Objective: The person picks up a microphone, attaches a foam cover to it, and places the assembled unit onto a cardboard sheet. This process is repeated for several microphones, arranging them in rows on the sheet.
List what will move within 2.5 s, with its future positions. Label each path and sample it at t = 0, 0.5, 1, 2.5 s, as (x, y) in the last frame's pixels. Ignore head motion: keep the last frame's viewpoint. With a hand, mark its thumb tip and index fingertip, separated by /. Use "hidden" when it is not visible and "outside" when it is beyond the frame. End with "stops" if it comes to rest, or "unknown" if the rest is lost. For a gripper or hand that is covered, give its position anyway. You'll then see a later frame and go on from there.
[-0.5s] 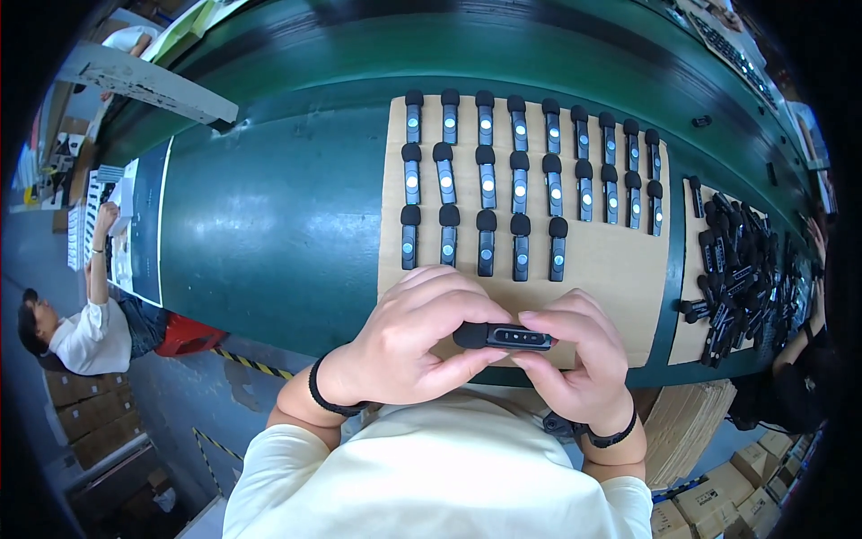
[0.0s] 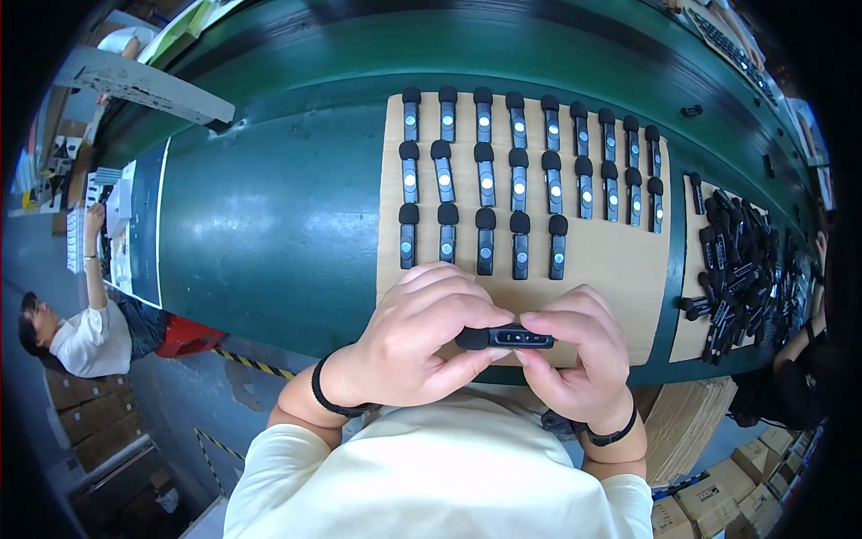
black microphone with foam cover: (504, 337) (510, 333) (501, 331) (581, 255)
left hand: (495, 349)/(503, 317) (502, 347)/(505, 310) (498, 349)/(506, 311) (341, 224)/(340, 196)
right hand: (520, 345)/(530, 317) (525, 347)/(537, 319) (516, 344)/(528, 321) (671, 117)/(668, 100)

